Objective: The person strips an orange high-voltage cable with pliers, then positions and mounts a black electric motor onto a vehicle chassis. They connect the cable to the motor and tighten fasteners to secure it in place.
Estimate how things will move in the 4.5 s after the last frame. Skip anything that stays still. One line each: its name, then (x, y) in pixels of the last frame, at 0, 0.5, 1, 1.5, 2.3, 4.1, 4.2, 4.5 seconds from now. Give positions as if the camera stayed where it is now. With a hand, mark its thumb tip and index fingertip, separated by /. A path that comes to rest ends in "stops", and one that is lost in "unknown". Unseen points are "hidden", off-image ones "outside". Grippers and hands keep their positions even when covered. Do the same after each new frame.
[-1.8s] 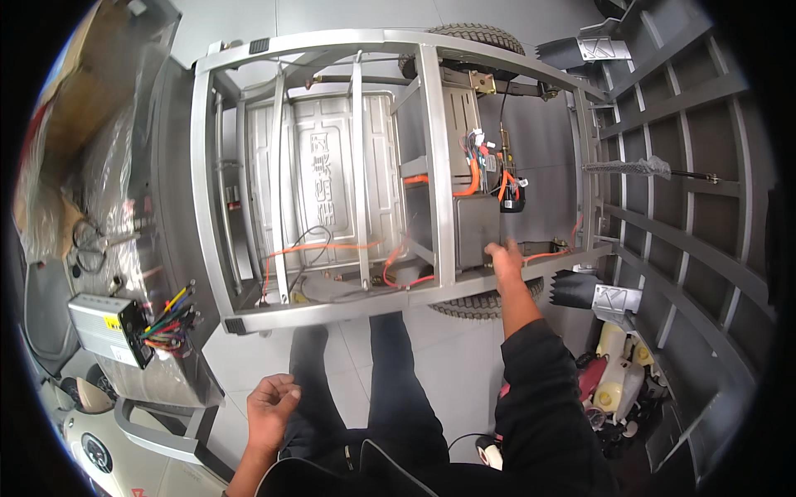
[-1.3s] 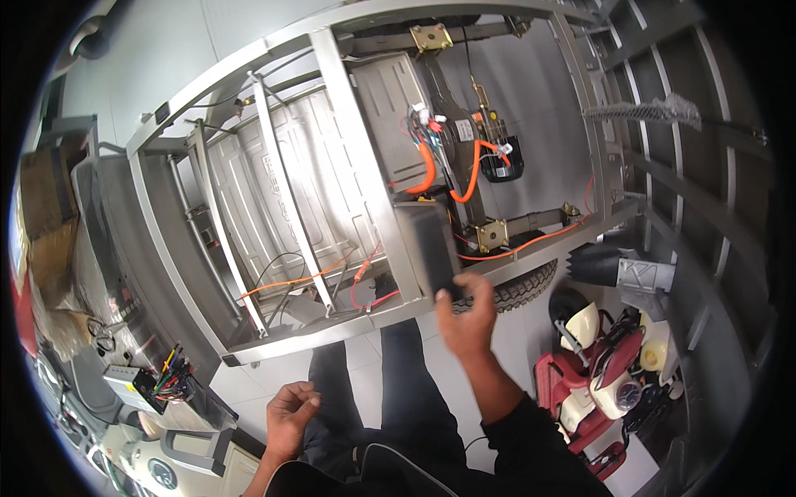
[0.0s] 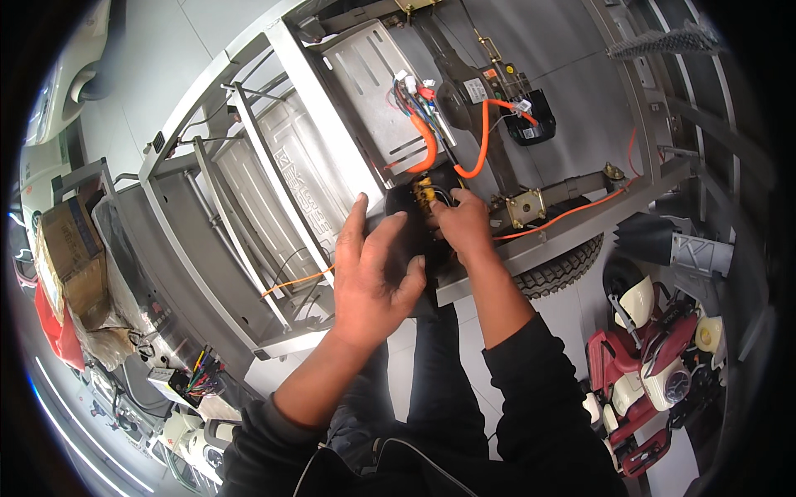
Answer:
black plastic junction box lid: (398, 248) (395, 249) (391, 248) (389, 247) (389, 246) (378, 251) stops
right hand: (441, 201)/(446, 193) (435, 217)/(435, 211) (430, 202)/(451, 166) (435, 218)/(443, 200) (449, 226)/(458, 215) (459, 219)/(461, 214) stops

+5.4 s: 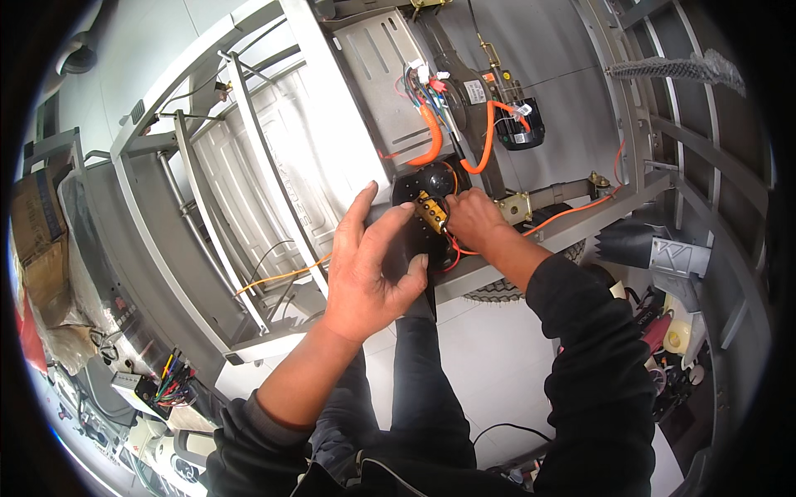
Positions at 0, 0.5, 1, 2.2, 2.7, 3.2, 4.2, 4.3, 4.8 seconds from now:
black plastic junction box lid: (400, 251) (400, 251) (403, 250) (440, 263) (440, 263) (440, 263) (421, 257) (421, 259) (428, 249)
yellow terminal block with wires: (432, 211) (429, 198) (426, 196) hidden (455, 198) (444, 196) (431, 193) (432, 194) (425, 194)
long brass-coloured bolt: hidden hidden hidden (440, 172) (402, 164) (418, 178) (396, 200) (396, 198) (393, 207)
left hand: (415, 263)/(408, 206) (415, 263)/(407, 206) (411, 262)/(405, 204) (444, 125)/(475, 159) (444, 153)/(454, 180) (441, 212)/(438, 197) (395, 203)/(418, 206) (392, 195)/(418, 202) (393, 207)/(414, 206)
right hand: (460, 219)/(461, 216) (459, 225)/(464, 224) (466, 231)/(469, 226) (448, 183)/(446, 150) (482, 215)/(485, 200) (432, 249)/(424, 235) (439, 214)/(447, 224) (445, 216)/(448, 224) (440, 246)/(430, 229)

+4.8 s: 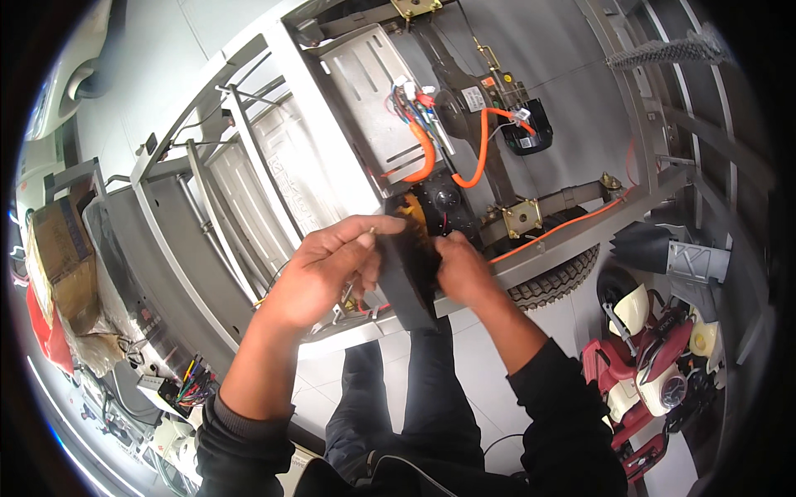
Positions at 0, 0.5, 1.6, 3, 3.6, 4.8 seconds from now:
black plastic junction box lid: (402, 273) (403, 275) (402, 265) (403, 269) (406, 270) (438, 224)
yellow terminal block with wires: (413, 214) (416, 248) hidden hidden (421, 210) hidden
long brass-coloured bolt: (372, 232) (364, 236) (375, 239) (377, 240) (388, 236) (353, 347)
long brass-coloured bolt: hidden hidden hidden hidden (457, 222) (348, 345)
left hand: (369, 234)/(395, 228) (364, 236)/(387, 229) (375, 243)/(399, 237) (377, 247)/(399, 235) (388, 245)/(407, 235) (327, 308)/(351, 302)
right hand: (441, 260)/(431, 243) (443, 296)/(429, 265) (434, 238)/(428, 225) (435, 232)/(437, 229) (460, 230)/(467, 223) (372, 360)/(356, 349)

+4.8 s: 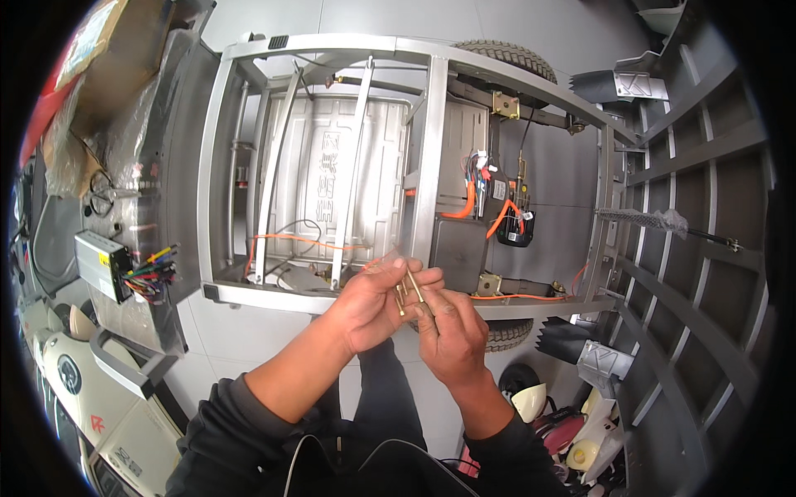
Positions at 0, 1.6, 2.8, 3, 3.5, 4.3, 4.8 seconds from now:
long brass-coloured bolt: (415, 287) (526, 195) (525, 192) (525, 192) (523, 188) hidden hidden
left hand: (400, 258)/(419, 262) (449, 147)/(450, 145) (446, 143)/(445, 142) stops
right hand: (423, 306)/(429, 288) (527, 187)/(526, 185) (525, 183)/(522, 179) (527, 182)/(524, 179) (523, 185)/(521, 182) (527, 195)/(523, 198) (525, 193)/(521, 195)

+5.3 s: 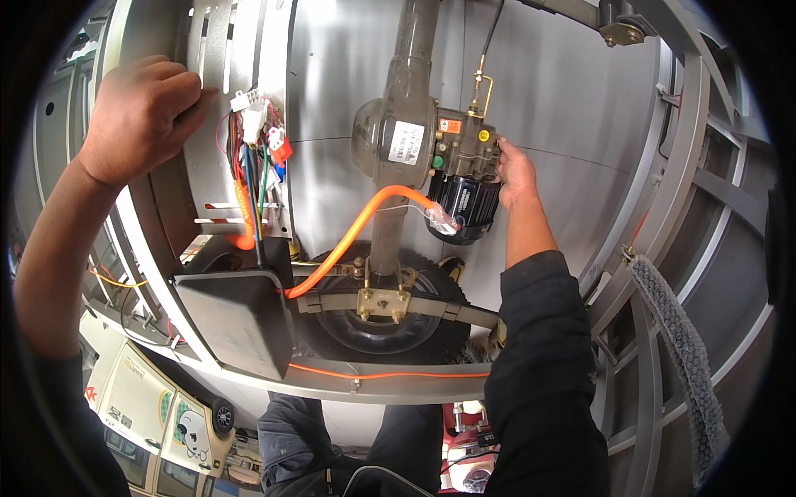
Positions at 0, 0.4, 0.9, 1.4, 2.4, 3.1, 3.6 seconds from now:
left hand: (201, 94)/(168, 108) (198, 93)/(167, 107) (200, 89)/(166, 108) (202, 90)/(168, 107) (171, 89)/(189, 64) (181, 75)/(202, 53) (189, 74)/(202, 59)

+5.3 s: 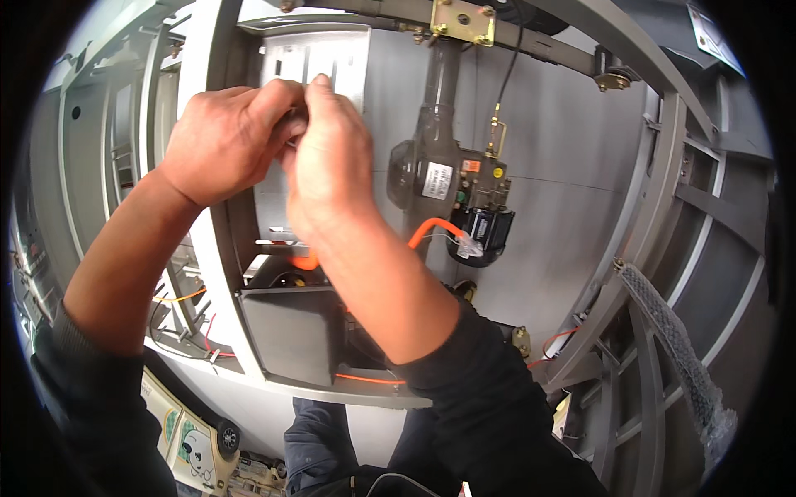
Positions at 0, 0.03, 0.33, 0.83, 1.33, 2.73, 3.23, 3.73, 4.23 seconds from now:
long brass-coloured bolt: hidden hidden hidden (510, 180) (496, 194) (499, 197) (499, 202) hidden hidden
left hand: (293, 124)/(287, 102) (297, 125)/(290, 100) (292, 130)/(290, 96) (283, 123)/(281, 104) (284, 122)/(280, 103) (282, 125)/(280, 103) (280, 125)/(279, 105) (264, 132)/(285, 97) (291, 134)/(293, 102)
right hand: (323, 77)/(292, 89) (325, 79)/(294, 89) (328, 95)/(323, 84) (507, 179)/(511, 172) (495, 195)/(500, 188) (494, 197)/(501, 199) (491, 201)/(498, 196) (467, 154)/(479, 144) (319, 81)/(282, 96)

